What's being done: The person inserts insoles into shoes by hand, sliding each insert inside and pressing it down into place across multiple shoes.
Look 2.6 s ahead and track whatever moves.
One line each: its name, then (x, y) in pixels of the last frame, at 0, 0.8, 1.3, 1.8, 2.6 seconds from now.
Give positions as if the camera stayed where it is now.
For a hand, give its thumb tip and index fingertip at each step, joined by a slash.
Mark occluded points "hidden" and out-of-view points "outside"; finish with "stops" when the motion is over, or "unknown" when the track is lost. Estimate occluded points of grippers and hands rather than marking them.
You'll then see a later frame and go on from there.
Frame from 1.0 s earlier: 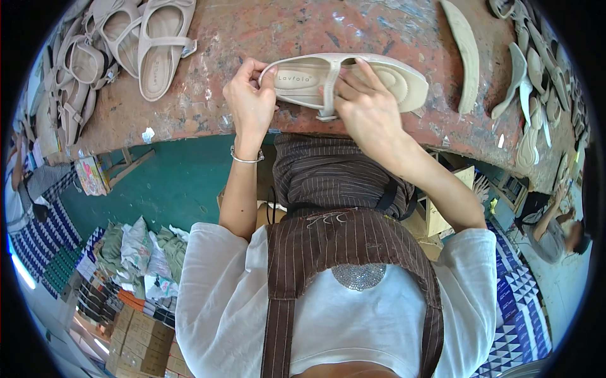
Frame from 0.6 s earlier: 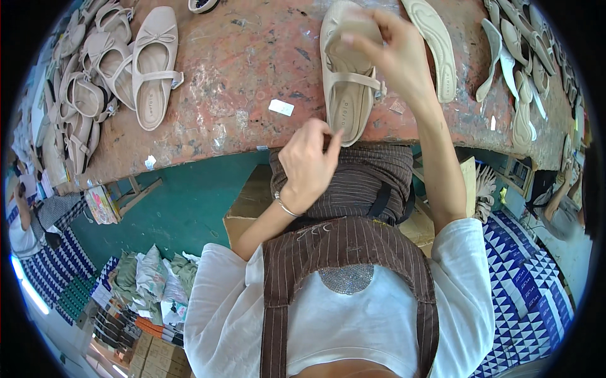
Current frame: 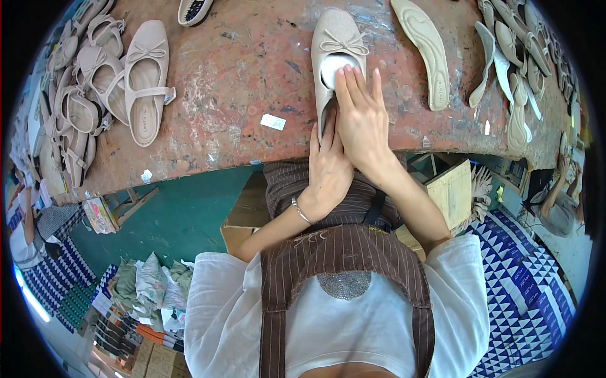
beige strap shoe with bow: (336, 79) (319, 69) hidden hidden hidden
beige strap shoe with bow: hidden outside outside outside (319, 108)
beige cushioned insole: (428, 49) (428, 49) (410, 61) (492, 125) (341, 107)
left hand: (349, 151)/(348, 124) (334, 146)/(330, 125) outside (428, 8)/(420, 1) (286, 125)/(250, 94)
right hand: (341, 87)/(338, 67) (328, 92)/(323, 91) (413, 79)/(421, 49) (500, 123)/(486, 101) (341, 121)/(328, 110)

